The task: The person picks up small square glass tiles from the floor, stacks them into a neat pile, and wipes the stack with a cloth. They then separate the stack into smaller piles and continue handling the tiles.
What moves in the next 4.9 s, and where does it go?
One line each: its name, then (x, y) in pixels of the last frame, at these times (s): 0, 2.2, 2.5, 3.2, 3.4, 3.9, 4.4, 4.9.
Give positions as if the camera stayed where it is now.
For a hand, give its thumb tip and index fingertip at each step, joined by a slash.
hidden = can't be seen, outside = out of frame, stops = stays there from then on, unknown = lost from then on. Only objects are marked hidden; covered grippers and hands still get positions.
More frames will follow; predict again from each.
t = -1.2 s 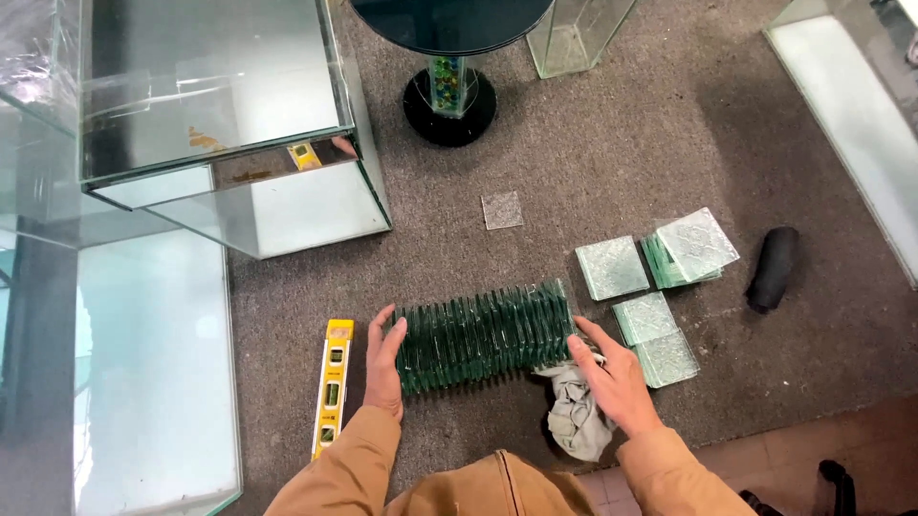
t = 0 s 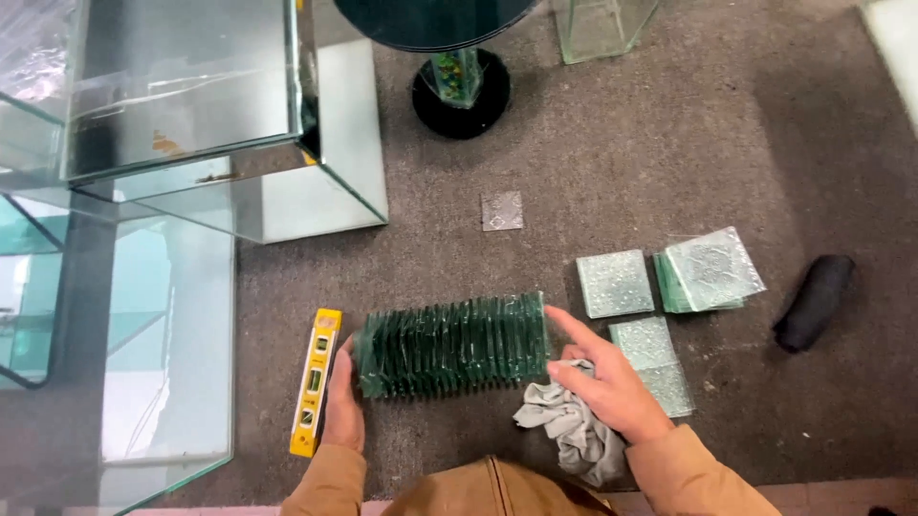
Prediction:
stack of square glass tiles: (452, 345) (500, 339) (456, 342) (457, 344) (443, 341) (461, 345) (456, 344) (445, 336)
light grey cloth: (571, 423) (580, 437) (581, 461) (585, 452) (579, 440) (576, 471) (565, 452) (580, 373)
right hand: (553, 366)/(547, 308) (559, 392)/(549, 313) (560, 409)/(552, 337) (556, 397)/(553, 325) (562, 387)/(569, 313) (553, 418)/(552, 332) (545, 395)/(551, 331) (591, 335)/(585, 312)

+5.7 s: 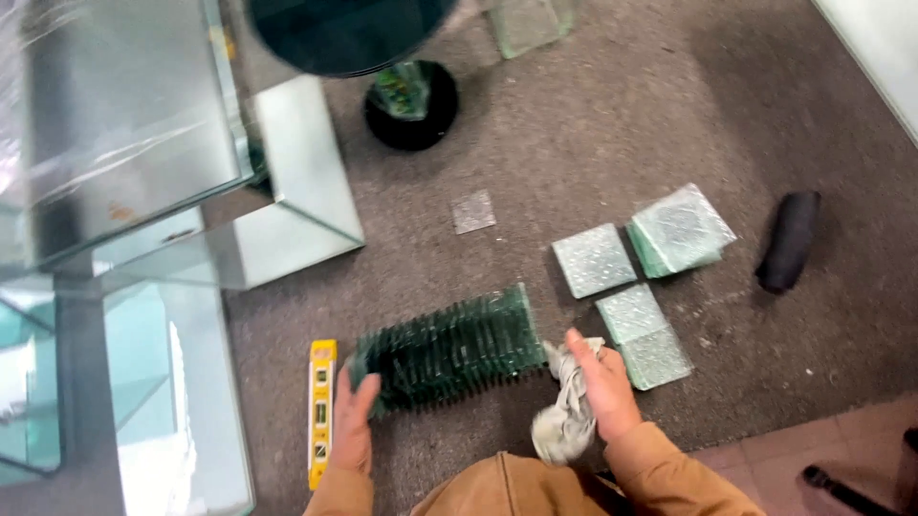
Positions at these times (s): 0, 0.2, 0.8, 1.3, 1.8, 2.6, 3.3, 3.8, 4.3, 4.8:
stack of square glass tiles: (446, 351) (444, 352) (440, 350) (455, 349) (449, 353) (458, 381) (431, 364) (450, 360) (436, 367) (440, 403)
light grey cloth: (567, 404) (561, 418) (556, 407) (578, 403) (574, 406) (587, 427) (437, 317) (372, 351) (509, 274) (391, 399)
left hand: (375, 378)/(349, 364) (360, 357)/(342, 351) (360, 344)/(332, 346) (369, 344)/(344, 342) (362, 343)/(364, 328) (374, 403)/(358, 356) (389, 382)/(353, 343) (411, 391)/(371, 350) (394, 406)/(352, 358) (386, 445)/(362, 373)
right hand: (565, 339)/(571, 360) (547, 344)/(549, 349) (527, 343)/(531, 331) (537, 355)/(532, 339) (529, 357)/(523, 328) (540, 408)/(549, 325) (440, 346)/(435, 297) (406, 363)/(370, 342) (511, 263)/(515, 264) (430, 394)/(398, 400)

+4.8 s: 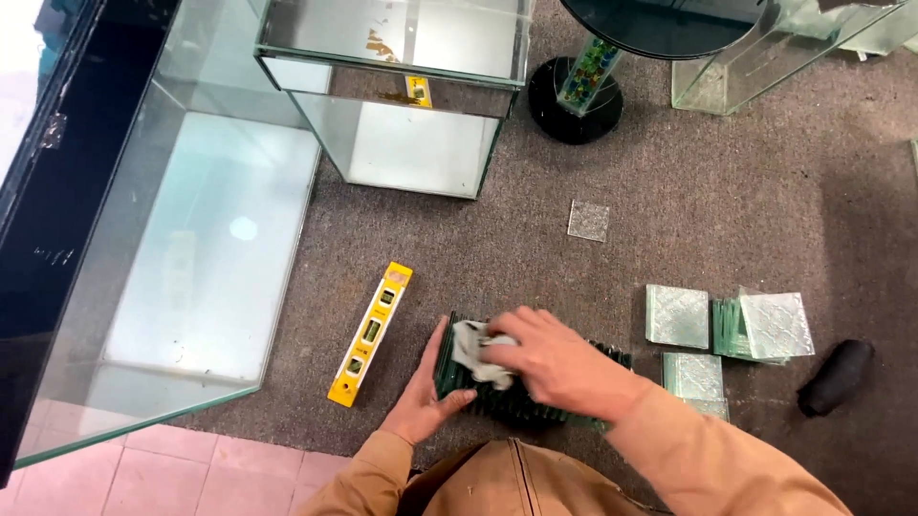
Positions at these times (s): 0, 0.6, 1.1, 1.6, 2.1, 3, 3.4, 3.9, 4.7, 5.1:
stack of square glass tiles: (528, 378) (531, 363) (532, 372) (532, 369) (531, 365) (530, 365) (529, 365) (529, 376) (535, 365) (537, 362)
light grey cloth: (482, 354) (512, 386) (642, 446) (629, 444) (616, 445) (614, 445) (611, 448) (619, 444) stops
left hand: (471, 393)/(447, 317) (479, 396)/(458, 313) (480, 389)/(453, 312) (477, 370)/(452, 305) (480, 349)/(454, 297) (477, 360)/(447, 302) (474, 341)/(451, 299) (471, 412)/(449, 323) (483, 357)/(450, 297) (490, 340)/(448, 295)
right hand: (523, 366)/(489, 357) (573, 414)/(529, 393) (619, 409)/(633, 352) (589, 429)/(601, 345) (587, 429)/(607, 350) (580, 434)/(599, 354) (581, 432)/(605, 351) (584, 437)/(597, 355) (584, 427)/(606, 352) (587, 422)/(606, 348)

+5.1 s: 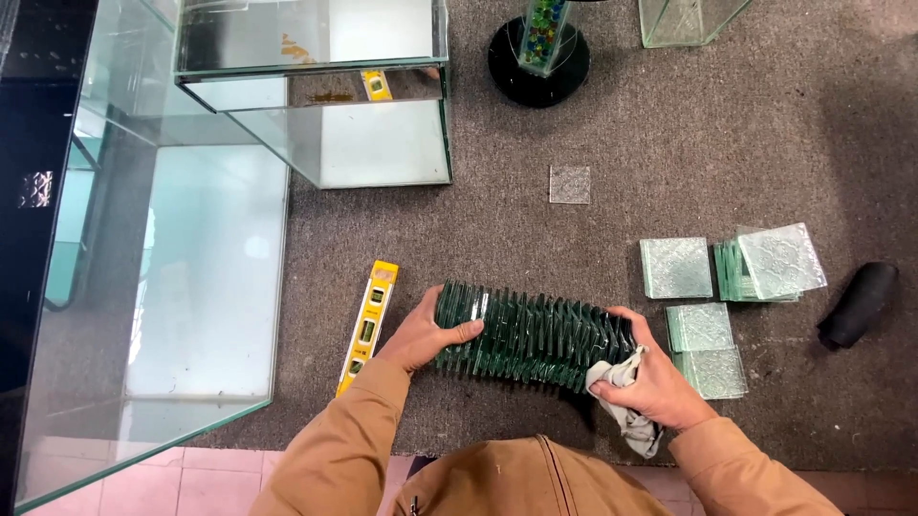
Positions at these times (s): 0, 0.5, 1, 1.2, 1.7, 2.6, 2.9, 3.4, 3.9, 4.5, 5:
stack of square glass tiles: (534, 337) (533, 337) (533, 336) (533, 335) (524, 310) (529, 300) (523, 309) stops
light grey cloth: (624, 404) (622, 405) (621, 406) (619, 405) (623, 332) (490, 312) (535, 312) (560, 278) (574, 283) (632, 429) (594, 411)
left hand: (479, 323)/(438, 283) (481, 318)/(439, 285) (483, 314)/(440, 283) (484, 307)/(440, 281) (489, 283)/(440, 279) (487, 344)/(429, 261) (479, 341)/(440, 264) (482, 334)/(457, 256) (476, 335)/(459, 259) (474, 339)/(436, 255) (462, 370)/(426, 315)
right hand: (593, 389)/(604, 312) (594, 389)/(605, 314) (593, 391)/(607, 316) (592, 388)/(607, 316) (595, 299)/(620, 279) (493, 327)/(484, 315) (569, 329)/(557, 327) (554, 321)/(547, 293) (588, 339)/(579, 291) (663, 428)/(652, 404) (591, 427)/(599, 411)

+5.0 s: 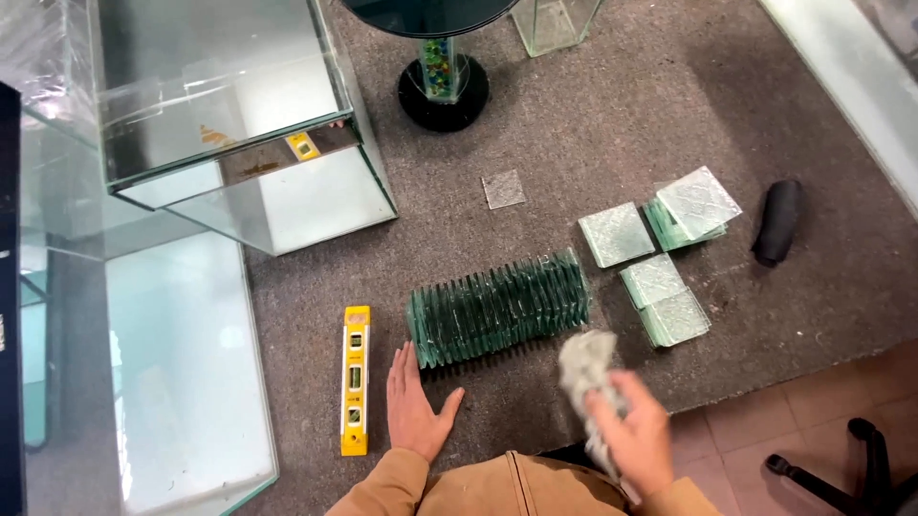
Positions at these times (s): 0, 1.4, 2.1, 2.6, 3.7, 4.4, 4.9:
stack of square glass tiles: (498, 311) (502, 311) (492, 313) (452, 312) (499, 266) (482, 272) (484, 276)
light grey cloth: (591, 387) (753, 288) stops
left hand: (460, 387)/(411, 345) (432, 326)/(408, 322) (443, 300)/(406, 318) (358, 300)/(369, 303) (449, 262)/(457, 275) (376, 283)/(387, 253) (384, 235)/(419, 214)
right hand: (591, 401)/(595, 385) (634, 292)/(627, 276) (567, 267)/(567, 260) (481, 325)/(506, 250) (505, 240)/(498, 201) (497, 244)/(482, 211) (601, 223)/(538, 216)

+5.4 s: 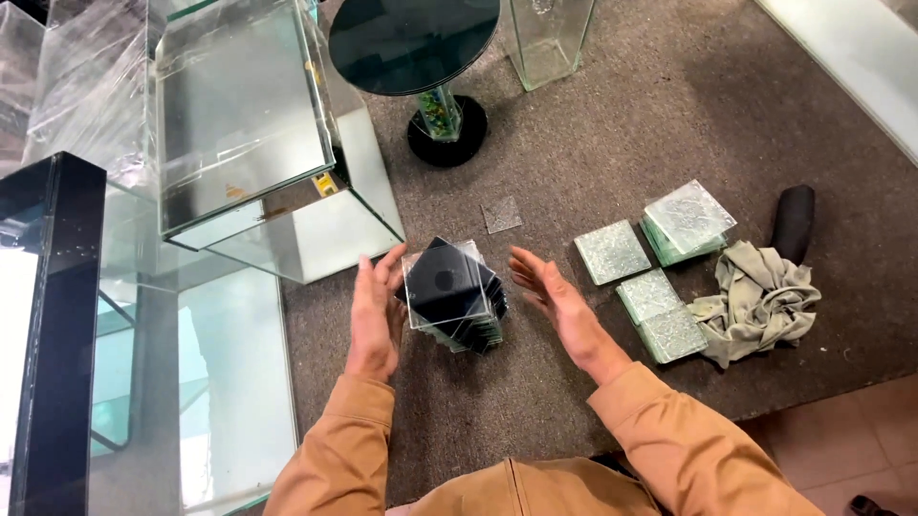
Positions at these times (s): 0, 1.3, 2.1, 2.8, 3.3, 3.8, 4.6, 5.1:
stack of square glass tiles: (452, 294) (456, 294) (455, 300) (455, 300) (439, 300) (454, 303) (473, 294) (469, 299)
left hand: (357, 259)/(401, 246) (413, 315)/(429, 319) (456, 303)/(379, 225) (490, 280)/(423, 224) (363, 297)/(408, 297) (421, 277)/(459, 271) (424, 298)/(463, 290) (417, 312)/(451, 298)
right hand: (555, 260)/(515, 249) (451, 267)/(453, 231) (534, 261)/(520, 251) (526, 323)/(526, 285) (487, 331)/(495, 255) (486, 348)/(514, 268) (517, 219)/(481, 238) (465, 227)/(432, 256)

